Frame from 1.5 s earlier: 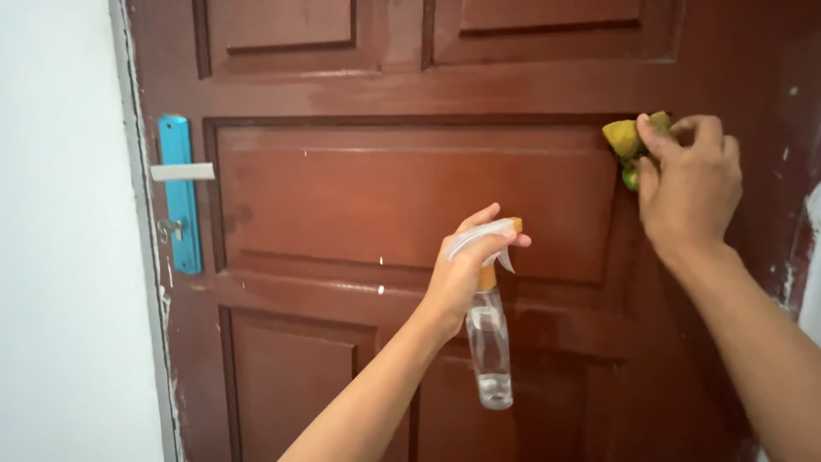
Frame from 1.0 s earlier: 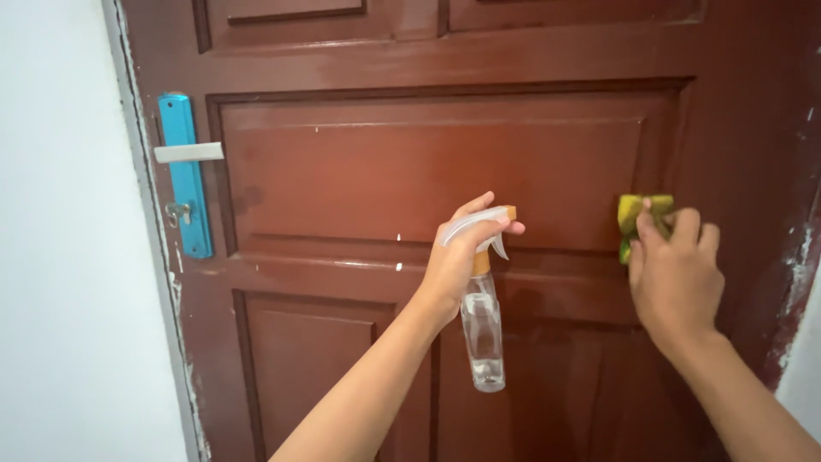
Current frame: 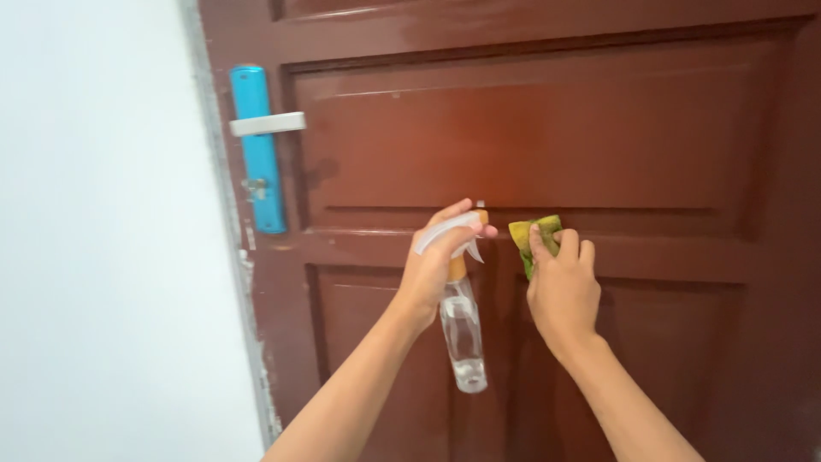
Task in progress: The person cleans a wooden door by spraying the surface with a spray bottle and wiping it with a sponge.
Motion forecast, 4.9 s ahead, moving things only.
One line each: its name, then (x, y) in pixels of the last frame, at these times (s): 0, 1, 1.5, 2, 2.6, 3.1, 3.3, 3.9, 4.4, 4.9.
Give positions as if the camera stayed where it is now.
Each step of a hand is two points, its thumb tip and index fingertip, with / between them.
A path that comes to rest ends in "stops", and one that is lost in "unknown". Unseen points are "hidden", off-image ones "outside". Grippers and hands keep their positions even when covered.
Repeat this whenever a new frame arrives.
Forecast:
yellow-green sponge: (534, 240) (369, 234) (370, 251) (520, 255) (692, 270) (572, 308) (599, 317) (637, 329) (590, 323) (591, 319)
left hand: (472, 222)/(474, 202) (346, 228)/(363, 231) (350, 244)/(366, 246) (428, 259)/(430, 241) (488, 290)/(466, 254) (526, 310)/(525, 285) (536, 316)/(537, 294) (557, 349)/(560, 323) (538, 346)/(544, 328) (538, 345)/(543, 327)
right hand: (540, 264)/(531, 231) (376, 261)/(361, 242) (386, 271)/(369, 260) (541, 279)/(512, 256) (701, 310)/(683, 271) (586, 341)/(569, 310) (623, 348)/(599, 324) (650, 358)/(636, 327) (603, 360)/(586, 320) (594, 346)/(590, 316)

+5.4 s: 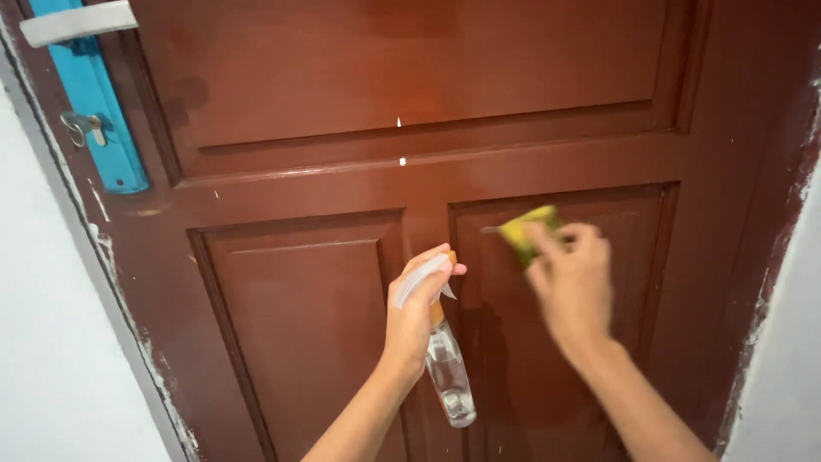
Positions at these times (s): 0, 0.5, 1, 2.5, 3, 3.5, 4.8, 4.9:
yellow-green sponge: (534, 234) (623, 235) (496, 255) (606, 253) (546, 299) (675, 310) (731, 262) (743, 227)
left hand: (444, 266)/(450, 247) (450, 263)/(458, 245) (447, 261)/(451, 242) (448, 296)/(452, 277) (469, 324)/(475, 311) (573, 335)/(581, 327) (707, 287)/(712, 280) (704, 280)/(709, 274)
right hand: (535, 266)/(527, 232) (620, 254)/(622, 215) (522, 282)/(489, 257) (600, 269)/(616, 232) (550, 317)/(553, 281) (666, 333)/(677, 296) (734, 289)/(746, 248) (745, 250)/(760, 211)

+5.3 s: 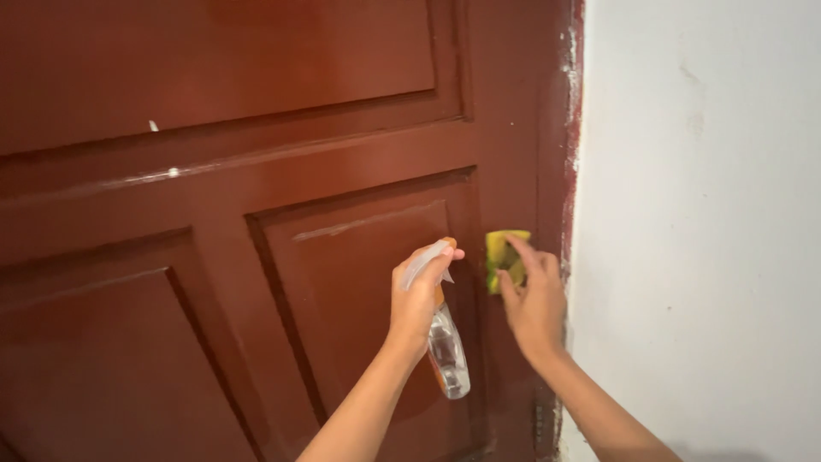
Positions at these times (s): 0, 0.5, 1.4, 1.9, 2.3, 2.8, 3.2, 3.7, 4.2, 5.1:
yellow-green sponge: (507, 258) (521, 248) (375, 308) (390, 262) (327, 276) (312, 286) (354, 271) (366, 236) (356, 320) (365, 303)
left hand: (445, 251)/(455, 245) (375, 259)/(389, 252) (269, 304)/(286, 293) (270, 313)/(284, 302) (291, 332)/(301, 314) (272, 314)/(280, 299) (260, 305)/(264, 285) (224, 309)/(241, 297) (236, 329)/(241, 301) (256, 330)/(266, 314)
right hand: (502, 270)/(511, 235) (514, 256)/(535, 228) (378, 323)/(373, 287) (386, 276)/(392, 239) (334, 295)/(326, 258) (329, 304)/(306, 274) (363, 292)/(342, 259) (363, 255)/(363, 214) (344, 355)/(354, 300) (360, 336)/(363, 286)

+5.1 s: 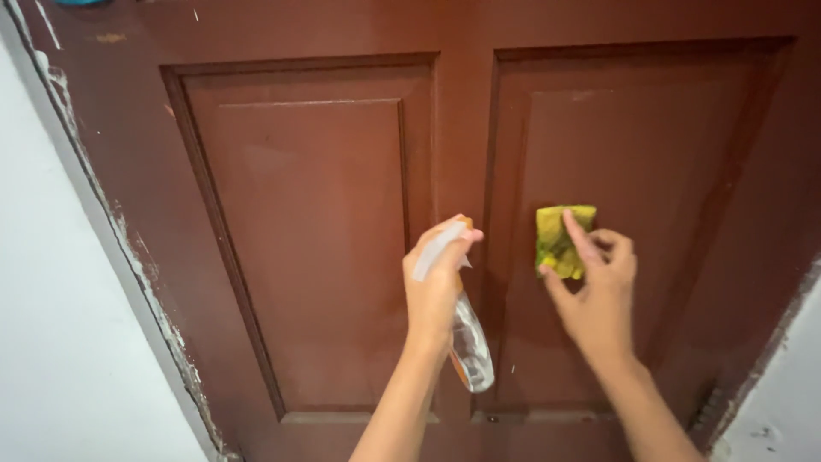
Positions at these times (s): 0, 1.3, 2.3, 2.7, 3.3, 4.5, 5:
yellow-green sponge: (563, 239) (534, 233) (489, 236) (540, 232) (555, 228) (554, 232) (608, 239)
left hand: (465, 237)/(470, 223) (449, 241)/(452, 229) (423, 240)/(427, 233) (427, 237)/(431, 238) (451, 237)/(460, 233) (465, 234)/(474, 228) (467, 230)/(474, 221)
right hand: (545, 272)/(568, 218) (522, 266)/(535, 211) (480, 268)/(482, 220) (539, 265)/(529, 224) (546, 258)/(563, 206) (546, 265)/(560, 213) (583, 263)/(619, 218)

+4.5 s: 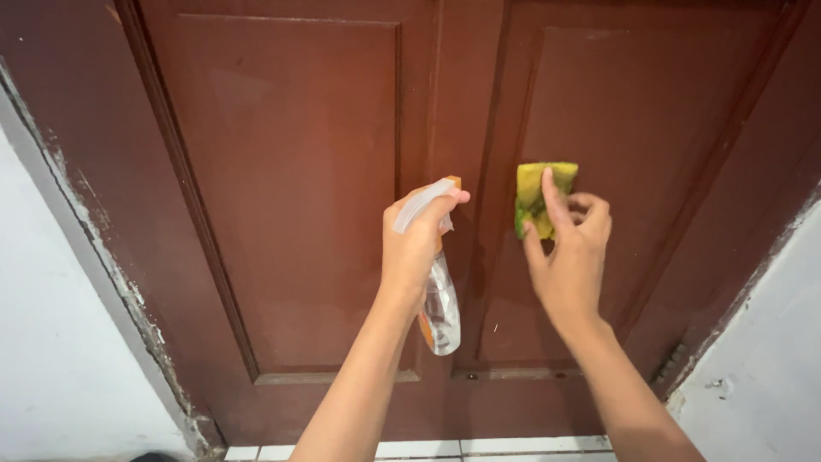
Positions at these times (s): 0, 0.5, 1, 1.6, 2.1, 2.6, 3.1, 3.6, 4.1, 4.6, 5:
yellow-green sponge: (544, 198) (596, 208) (628, 208) (594, 197) (551, 193) (542, 216) (591, 250) (653, 252) (658, 259) (593, 222) (541, 258)
left hand: (454, 192)/(463, 188) (456, 188)/(463, 180) (452, 187)/(459, 179) (454, 187)/(463, 182) (452, 190)/(461, 184) (460, 200)/(467, 193) (513, 221)/(520, 219) (540, 222)/(543, 211) (550, 233)/(552, 221) (533, 237)/(538, 230) (492, 222)/(496, 222)
right hand: (533, 233)/(551, 177) (570, 232)/(610, 185) (601, 227)/(649, 184) (572, 223)/(618, 176) (539, 227)/(561, 173) (522, 244)/(552, 194) (563, 270)/(622, 239) (628, 267)/(689, 238) (627, 274)/(687, 247) (575, 253)/(611, 203) (523, 285)/(547, 239)

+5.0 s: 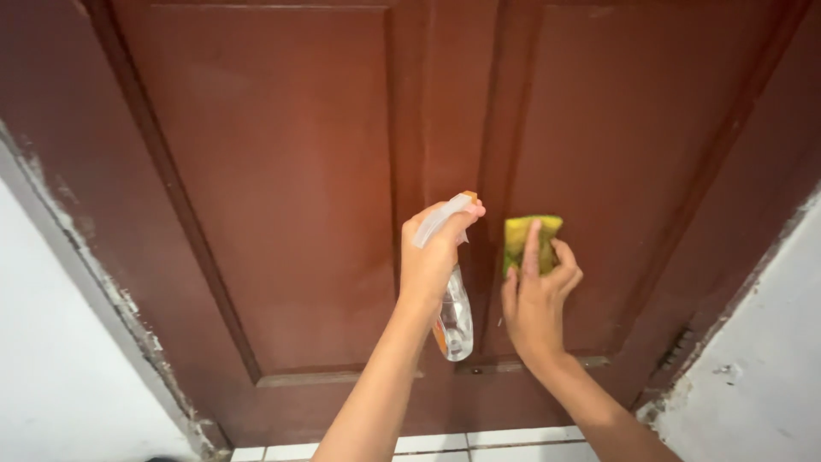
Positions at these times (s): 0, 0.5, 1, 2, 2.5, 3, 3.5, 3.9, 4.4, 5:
yellow-green sponge: (530, 244) (489, 248) (423, 260) (441, 230) (432, 227) (433, 223) (500, 188) (540, 150) (583, 187) (583, 191)
left hand: (473, 209)/(480, 208) (411, 199)/(420, 198) (385, 203)/(392, 197) (362, 201)/(373, 198) (366, 198)/(381, 195) (379, 207)/(387, 202) (383, 197)/(395, 199) (405, 196)/(419, 201) (434, 198)/(444, 188) (446, 207)/(452, 194)
right hand: (513, 272)/(535, 224) (489, 277)/(482, 229) (437, 289)/(416, 252) (460, 268)/(429, 229) (448, 266)/(418, 226) (451, 263)/(416, 219) (502, 220)/(488, 172) (543, 196)/(523, 141) (575, 218)/(582, 167) (569, 221)/(590, 169)

